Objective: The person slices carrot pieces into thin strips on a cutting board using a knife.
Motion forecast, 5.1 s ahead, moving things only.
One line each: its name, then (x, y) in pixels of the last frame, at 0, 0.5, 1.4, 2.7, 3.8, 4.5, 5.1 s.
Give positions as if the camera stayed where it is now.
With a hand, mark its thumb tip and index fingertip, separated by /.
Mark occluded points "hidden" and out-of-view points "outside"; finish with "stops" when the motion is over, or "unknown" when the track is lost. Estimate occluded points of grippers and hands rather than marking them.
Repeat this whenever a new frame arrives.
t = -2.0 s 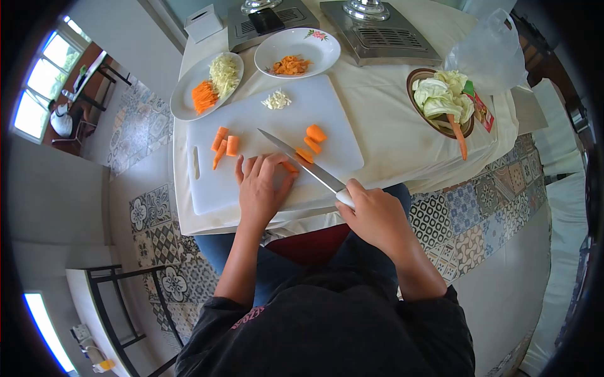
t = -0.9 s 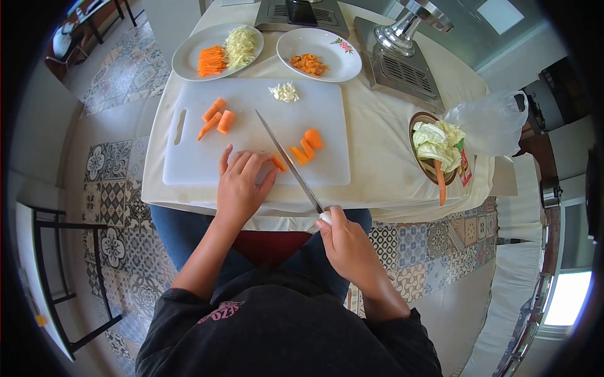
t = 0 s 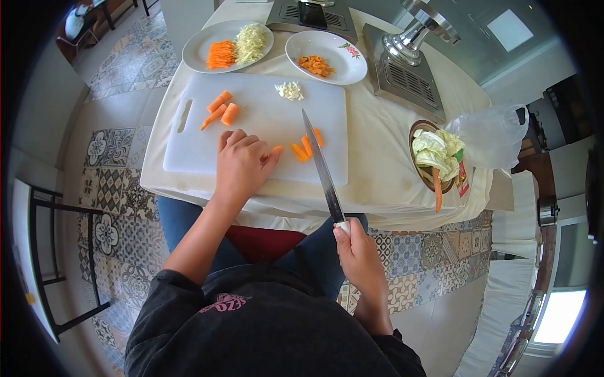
white-handled kitchen knife: (326, 181) (305, 187) (302, 173) (295, 182) (292, 179) (301, 177) (301, 179)
carrot piece: (276, 151) (275, 156) (281, 159) (282, 161) (282, 159) (283, 160) (289, 162)
left hand: (272, 153)/(262, 155) (265, 166)/(275, 149) (279, 168)/(276, 157) (277, 168)/(284, 135) (272, 167)/(280, 139) (275, 168)/(284, 150) (277, 163)/(297, 144)
right hand: (335, 230)/(341, 231) (310, 232)/(320, 234) (314, 216)/(325, 213) (311, 222)/(321, 223) (304, 222)/(315, 219) (313, 217)/(326, 211) (311, 216)/(324, 213)

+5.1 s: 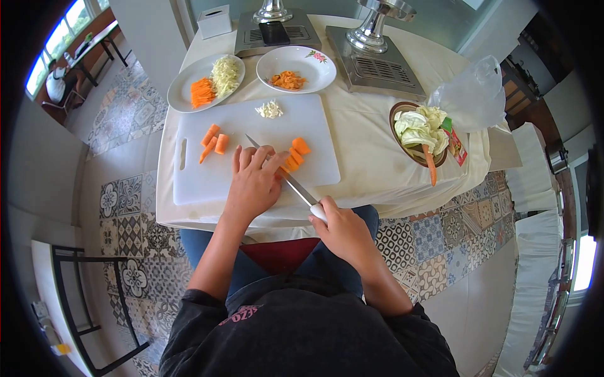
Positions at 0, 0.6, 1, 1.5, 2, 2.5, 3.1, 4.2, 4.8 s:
white-handled kitchen knife: (295, 186) (307, 182) (306, 187) (308, 185) (299, 189) (295, 189) (292, 191) (285, 184) (307, 204)
left hand: (271, 177)/(284, 156) (265, 181)/(267, 153) (270, 177)/(274, 157) (274, 174)/(276, 160) (277, 180)/(271, 167) (271, 177)/(267, 171) stops
right hand: (312, 217)/(324, 212) (318, 202)/(318, 214) (320, 200)/(314, 215) (325, 197)/(316, 213) (317, 218)/(331, 220) (312, 221)/(325, 222) (310, 224)/(322, 223) (300, 216)/(313, 216) (331, 239)/(344, 234)

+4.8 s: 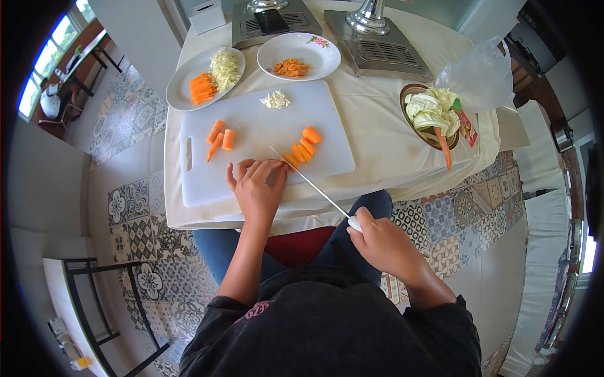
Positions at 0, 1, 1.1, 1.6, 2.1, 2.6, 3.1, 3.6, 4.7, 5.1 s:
white-handled kitchen knife: (324, 195) (311, 190) (310, 189) (302, 176) (317, 189) (317, 176) (349, 172) (336, 185) (326, 181) (317, 190)
carrot piece: (288, 163) (285, 163) (285, 164) (288, 164) (290, 167) (287, 164) (293, 163) (279, 151) (269, 156) (262, 168)
left hand: (282, 169)/(279, 165) (281, 169)/(278, 167) (279, 170)/(276, 167) (281, 168)/(278, 166) (280, 167)/(277, 165) (279, 171)/(276, 161) (288, 165)/(292, 156) (271, 161)/(275, 145) (272, 162)/(272, 154) (254, 168)/(252, 161)
right hand: (351, 230)/(363, 224) (334, 225)/(346, 223) (335, 225)/(346, 223) (321, 204)/(334, 202) (339, 220)/(351, 216) (336, 212)/(351, 211) (363, 211)/(374, 214) (354, 222)/(365, 223) (345, 222)/(356, 225) (339, 226)/(340, 213)

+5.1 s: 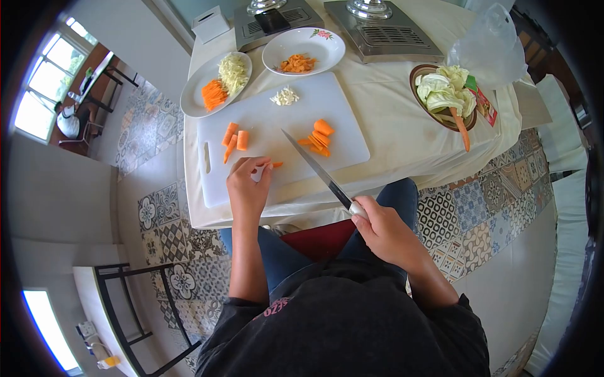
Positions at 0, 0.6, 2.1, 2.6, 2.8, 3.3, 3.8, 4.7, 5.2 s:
white-handled kitchen knife: (329, 182) (320, 180) (312, 177) (300, 167) (306, 174) (309, 174) (308, 176) (303, 172) (322, 177)
carrot piece: (276, 165) (293, 166) (294, 161) stops
left hand: (268, 166)/(265, 159) (291, 170)/(288, 163) (291, 170)/(290, 166) (293, 169)/(289, 166) (291, 170)/(288, 168) (291, 169)/(289, 167) (291, 169)/(288, 166) (290, 169)/(287, 167) (293, 168)/(284, 161)
right hand: (354, 217)/(355, 204) (351, 217)/(340, 185) (360, 230)/(336, 191) (343, 213)/(319, 177) (349, 219)/(324, 185) (345, 207)/(325, 176) (344, 213)/(325, 182) (339, 208)/(320, 179) (354, 213)/(338, 181)

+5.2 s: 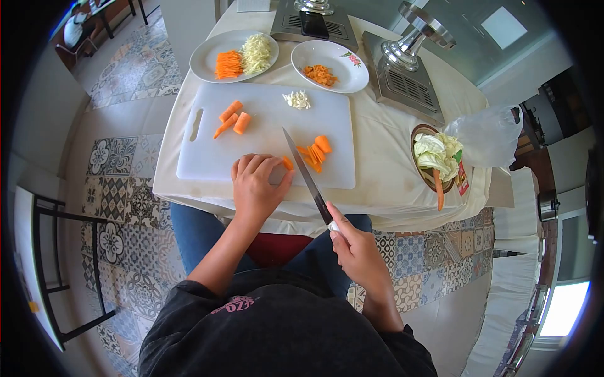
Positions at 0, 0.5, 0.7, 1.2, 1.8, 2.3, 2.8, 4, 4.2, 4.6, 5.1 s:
white-handled kitchen knife: (314, 190) (344, 189) (342, 190) (341, 192) (329, 195) (322, 198) (319, 197) (309, 189) (310, 190) (309, 191) (300, 173)
carrot piece: (287, 163) (266, 143) (258, 141) stops
thin carrot slice: (303, 151) (303, 151) (303, 151) (300, 152) (293, 156) (289, 157) (295, 164) stops
left hand: (283, 171)/(279, 161) (265, 150)/(262, 144) (258, 145)/(256, 135) (294, 157)/(291, 157) (276, 168)/(294, 157) (282, 162)/(288, 153) (285, 168)/(288, 156) (284, 169)/(284, 164) stops
right hand: (333, 233)/(329, 200) (355, 238)/(358, 207) (354, 238)/(357, 206) (353, 241)/(357, 208) (345, 244)/(346, 211) (339, 244)/(339, 212) (335, 242)/(335, 209) (321, 244)/(324, 208) (322, 244)/(324, 209) (321, 247)/(324, 210) (312, 227)/(311, 189)

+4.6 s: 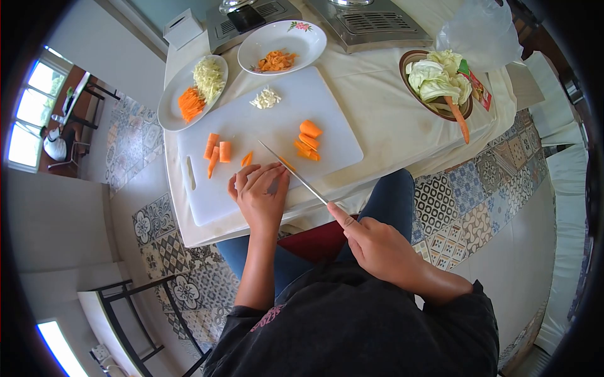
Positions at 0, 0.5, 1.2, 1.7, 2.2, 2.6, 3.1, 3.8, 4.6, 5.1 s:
white-handled kitchen knife: (311, 188) (295, 174) (299, 177) (301, 178) (301, 178) (302, 180) (312, 184) (314, 184) (310, 185) (302, 180)
right hand: (347, 239)/(333, 201) (332, 221)/(313, 184) (339, 214)/(319, 188) (339, 215)/(319, 188) (338, 216)/(321, 186) (340, 218)/(321, 190) (351, 224)/(333, 193) (358, 221)/(336, 194) (349, 223)/(330, 193) (343, 217)/(323, 188)

